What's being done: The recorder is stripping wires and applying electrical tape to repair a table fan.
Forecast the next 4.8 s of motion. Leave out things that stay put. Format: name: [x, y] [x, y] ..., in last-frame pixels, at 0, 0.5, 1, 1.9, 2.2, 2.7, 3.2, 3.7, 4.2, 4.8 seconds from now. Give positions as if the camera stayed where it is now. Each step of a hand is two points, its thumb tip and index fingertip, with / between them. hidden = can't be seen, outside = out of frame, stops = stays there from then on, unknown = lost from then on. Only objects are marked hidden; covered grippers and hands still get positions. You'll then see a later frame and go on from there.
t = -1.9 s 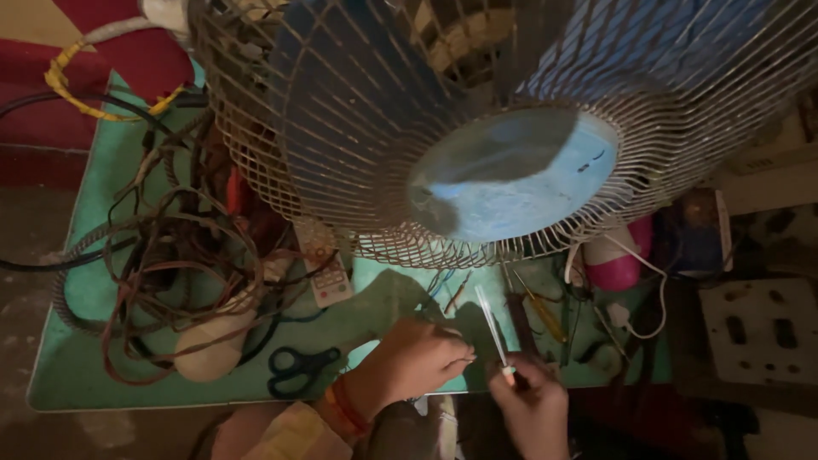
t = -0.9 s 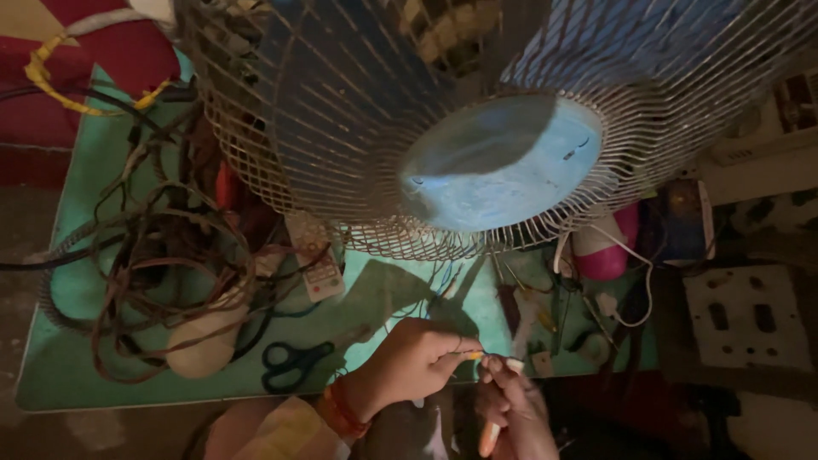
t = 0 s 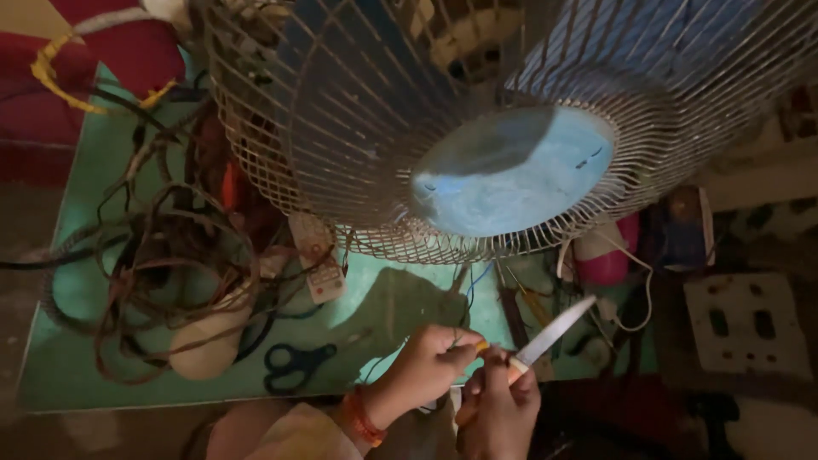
knife with orange handle: [521, 362] [525, 363] [519, 352] [459, 382] [460, 379] [460, 373] [461, 367] [455, 360] stops
thin blue wire: [473, 345] [471, 347] [473, 344] [457, 332] [446, 329] [435, 299] [440, 323] [442, 327] [443, 326] [446, 319]
left hand: [473, 349]/[482, 344] [476, 342]/[477, 357] [482, 358]/[472, 345] [459, 337]/[445, 341] [452, 337]/[446, 337] [436, 304]/[432, 303] [440, 330]/[435, 339] [439, 330]/[437, 337] [446, 330]/[440, 332] [451, 325]/[442, 327]
right hand: [493, 350]/[490, 354] [499, 351]/[502, 343] [496, 354]/[492, 358] [452, 409]/[470, 377] [372, 409]/[375, 383] [421, 408]/[434, 366] [452, 404]/[473, 366] [444, 403]/[464, 359] [443, 403]/[463, 354] [431, 404]/[459, 354]

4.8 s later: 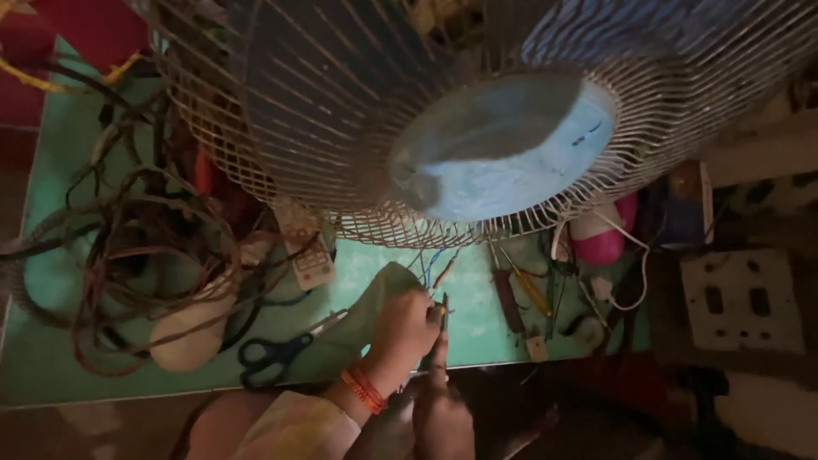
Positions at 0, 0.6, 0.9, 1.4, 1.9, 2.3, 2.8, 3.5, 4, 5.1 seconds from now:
knife with orange handle: [444, 342] [441, 352] [442, 351] [441, 343] [438, 333] [441, 333] [444, 328] [446, 326] [446, 317] [484, 328]
right hand: [421, 387]/[447, 338] [423, 393]/[447, 346] [421, 388]/[452, 340] [420, 389]/[437, 354] [412, 375]/[442, 326] [422, 383]/[446, 330] [427, 373]/[448, 320] [422, 378]/[452, 322] [421, 375]/[449, 312] [467, 329]/[468, 322]

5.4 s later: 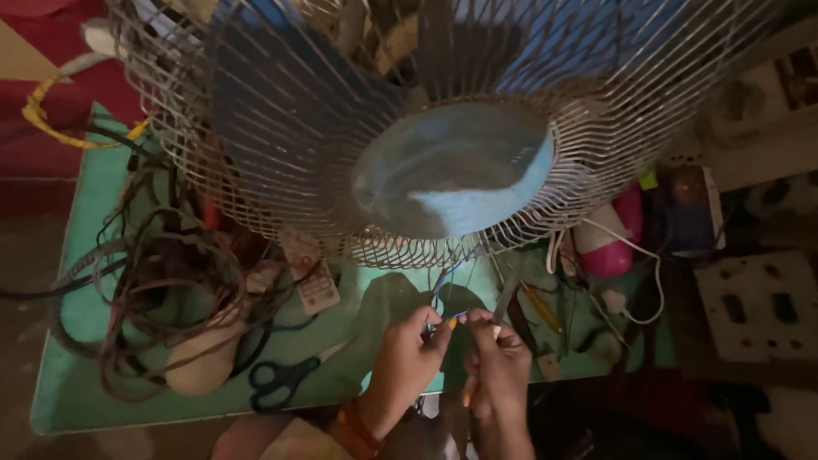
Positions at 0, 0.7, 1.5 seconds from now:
knife with orange handle: [495, 327] [488, 341] [511, 340]
thin blue wire: [450, 317] [460, 322] [476, 331]
left hand: [450, 325]/[442, 328] [457, 327]/[454, 331] [468, 347]/[460, 357]
right hand: [477, 317]/[473, 320] [478, 328]/[469, 328] [498, 331]/[497, 325]

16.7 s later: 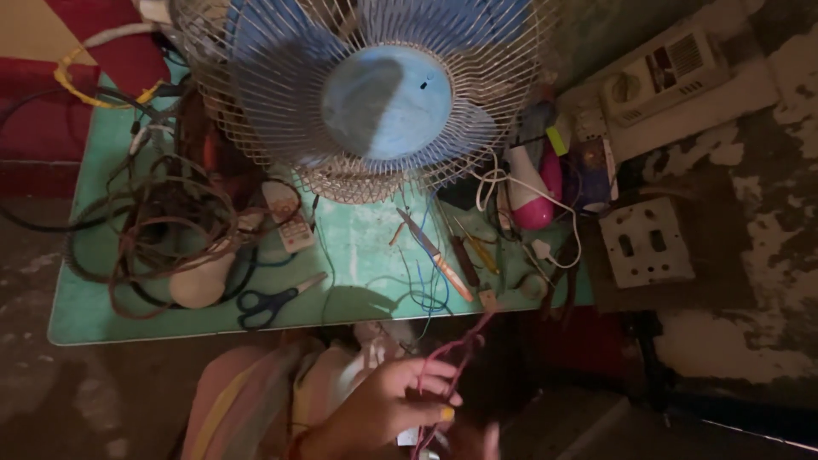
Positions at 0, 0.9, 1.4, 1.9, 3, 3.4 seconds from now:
red and black twisted wire: [447, 367] [358, 388] [386, 347] [376, 349] [419, 283] [406, 256]
left hand: [442, 414]/[453, 377] [317, 308]/[338, 312] [368, 339]/[380, 346] [371, 370]/[377, 355] [411, 280]/[414, 279] [397, 244]/[411, 243]
right hand: [493, 395]/[451, 387] [529, 424]/[512, 412] [422, 341]/[434, 285] [412, 357]/[390, 352] [419, 290]/[423, 290] [436, 279]/[442, 251]

